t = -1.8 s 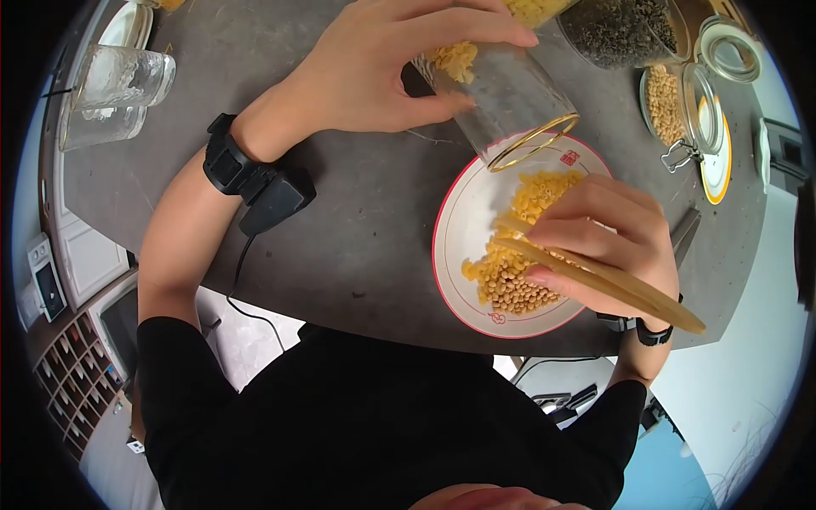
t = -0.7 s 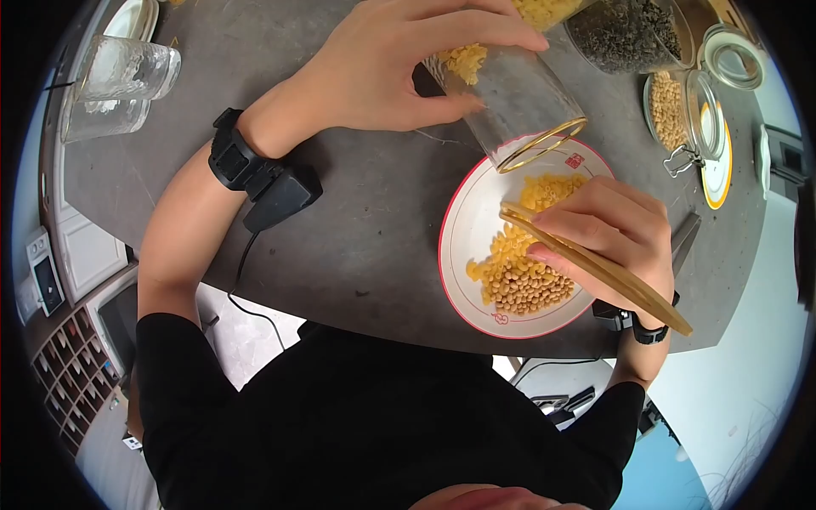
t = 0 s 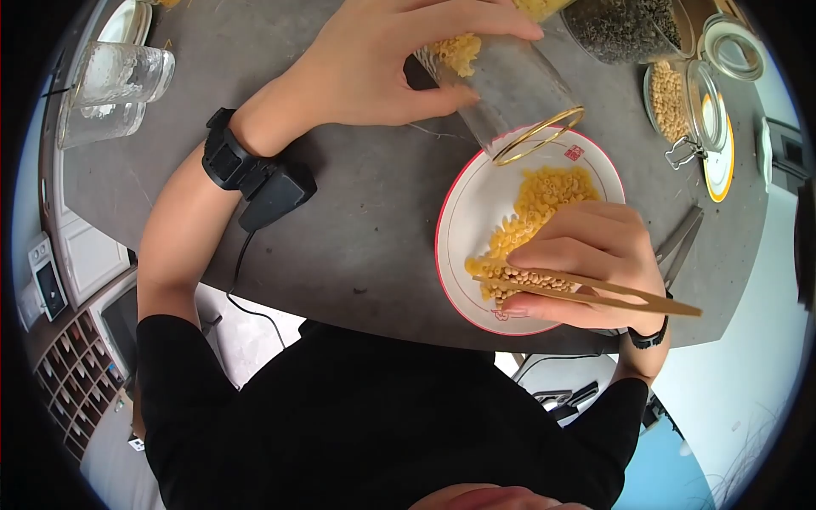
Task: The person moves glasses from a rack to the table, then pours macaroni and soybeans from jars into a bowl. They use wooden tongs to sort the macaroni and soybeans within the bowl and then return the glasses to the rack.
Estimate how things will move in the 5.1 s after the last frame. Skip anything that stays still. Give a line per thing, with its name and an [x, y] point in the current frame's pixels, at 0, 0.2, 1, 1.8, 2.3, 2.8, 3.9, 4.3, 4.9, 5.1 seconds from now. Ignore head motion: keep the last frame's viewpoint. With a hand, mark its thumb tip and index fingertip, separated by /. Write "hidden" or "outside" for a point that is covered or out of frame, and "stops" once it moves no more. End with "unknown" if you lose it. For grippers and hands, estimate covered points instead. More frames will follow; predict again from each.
wooden tongs: [587, 289] [582, 282] [635, 264] [606, 275] [612, 266] [619, 265] [611, 296] [611, 294] [588, 295] [617, 269]
right hand: [508, 312]/[520, 266] [507, 299]/[517, 261] [561, 271]/[585, 212] [536, 279]/[544, 239] [542, 270]/[556, 217] [545, 277]/[564, 222] [534, 311]/[542, 265] [539, 294]/[548, 259] [530, 293]/[536, 257] [541, 278]/[554, 230]

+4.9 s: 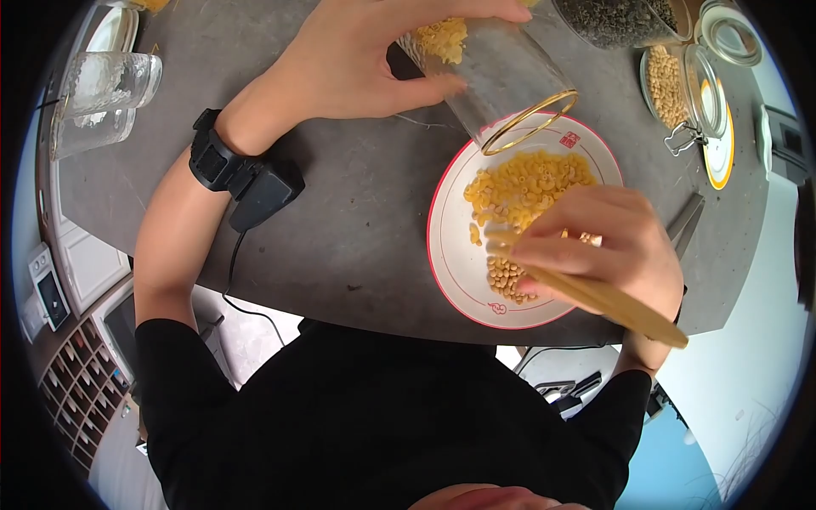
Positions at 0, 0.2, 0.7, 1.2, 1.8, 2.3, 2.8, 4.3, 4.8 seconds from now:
wooden tongs: [587, 288] [617, 260] [592, 267] [590, 263] [597, 253] [607, 261] [639, 245] [618, 248] [617, 244]
right hand: [526, 286]/[531, 249] [537, 271]/[550, 220] [527, 246]/[539, 210] [521, 247]/[534, 207] [527, 243]/[543, 200] [532, 246]/[549, 207] [565, 253]/[612, 185] [543, 236]/[562, 197] [542, 237]/[566, 184]

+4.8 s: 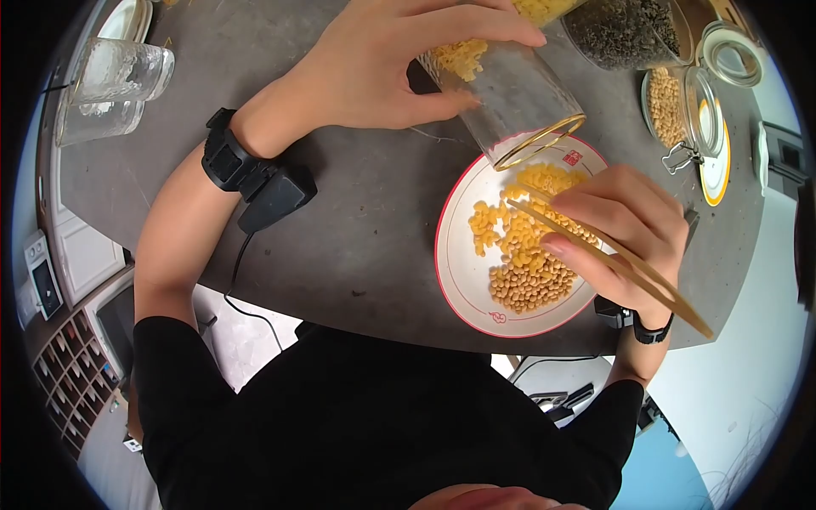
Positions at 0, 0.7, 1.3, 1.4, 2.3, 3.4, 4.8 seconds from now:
wooden tongs: [615, 258] [607, 247] [642, 250] [626, 253] [626, 261] [643, 242] [590, 256]
right hand: [545, 250]/[570, 201] [542, 241]/[557, 198] [565, 253]/[598, 200] [555, 237]/[580, 200] [554, 267]/[583, 210] [567, 267]/[602, 193] [521, 265]/[533, 219]

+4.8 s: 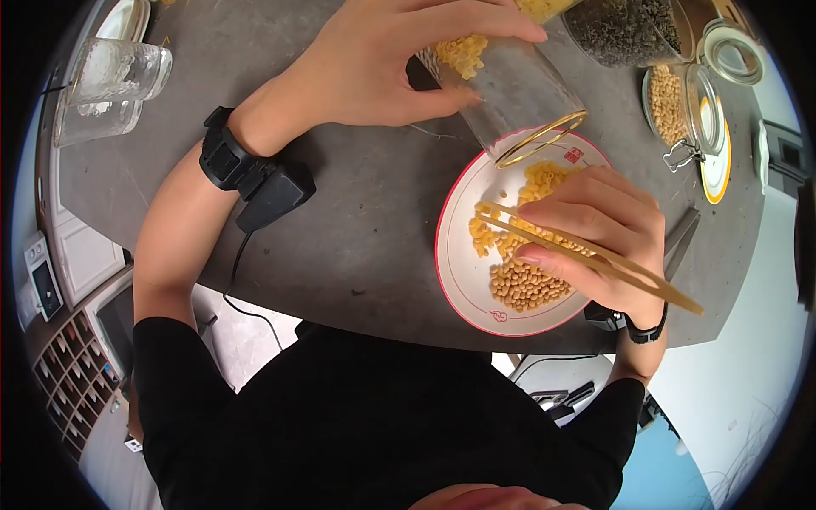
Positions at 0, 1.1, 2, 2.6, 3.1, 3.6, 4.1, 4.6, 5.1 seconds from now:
wooden tongs: [592, 255] [627, 275] [607, 272] [602, 270] [618, 277] [588, 287] [585, 284] [581, 287] [579, 288]
right hand: [522, 264]/[535, 217] [562, 288]/[586, 218] [537, 275]/[560, 225] [536, 272]/[550, 227] [540, 272]/[559, 233] [518, 300]/[530, 248] [517, 301]/[527, 241] [519, 281]/[523, 241] [518, 282]/[520, 245]

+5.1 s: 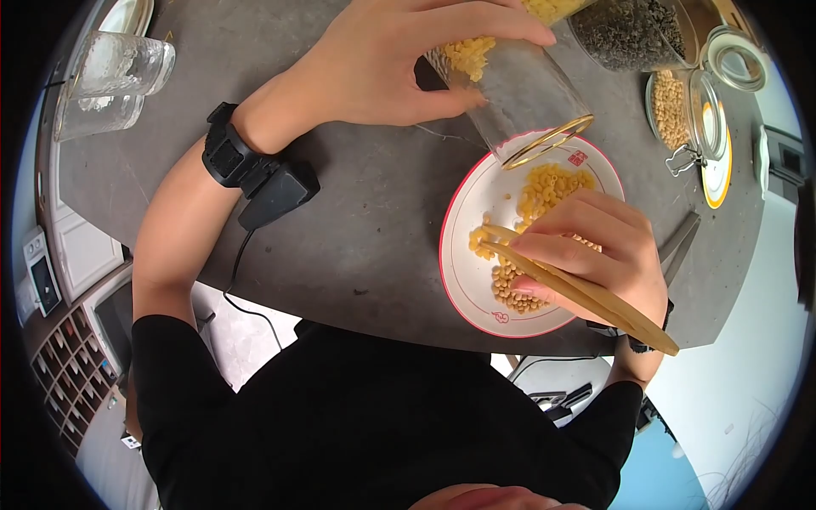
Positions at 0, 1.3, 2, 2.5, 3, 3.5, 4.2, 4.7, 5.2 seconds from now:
wooden tongs: [583, 289] [641, 256] [579, 298] [588, 307] [600, 294] [624, 313] [585, 303] [604, 287] [619, 278]
right hand: [521, 283]/[524, 246] [566, 286]/[603, 223] [508, 293]/[520, 260] [522, 302]/[535, 267] [528, 291]/[540, 256] [551, 316]/[571, 264] [521, 301]/[529, 263] [537, 288]/[547, 246] [542, 281]/[559, 230]

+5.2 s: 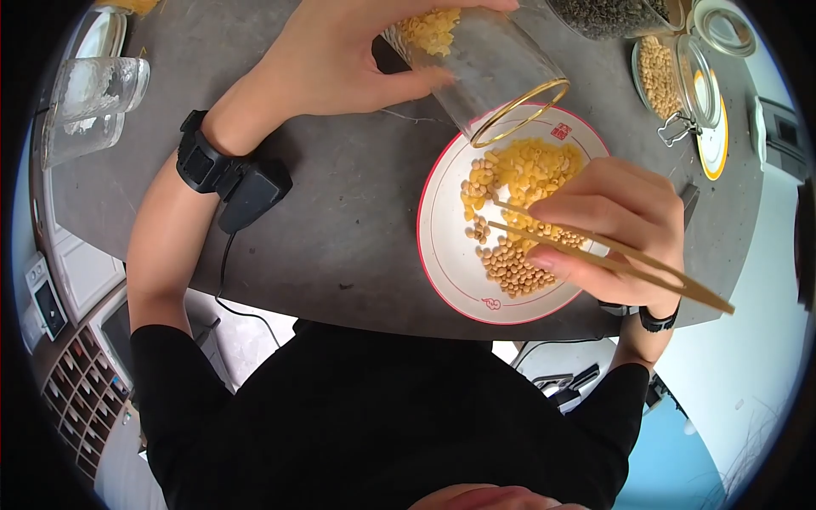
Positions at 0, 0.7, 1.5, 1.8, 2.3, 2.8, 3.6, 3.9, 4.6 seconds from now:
wooden tongs: [612, 258] [600, 252] [621, 252] [573, 289] [565, 272] [592, 282] [584, 253] [585, 250] [595, 274]
right hand: [530, 265]/[542, 210] [515, 250]/[537, 207] [528, 260]/[564, 205] [502, 272]/[523, 226] [506, 251]/[516, 212] [512, 282]/[538, 223] [504, 265]/[516, 215] [506, 260]/[519, 208] [509, 270]/[526, 225]

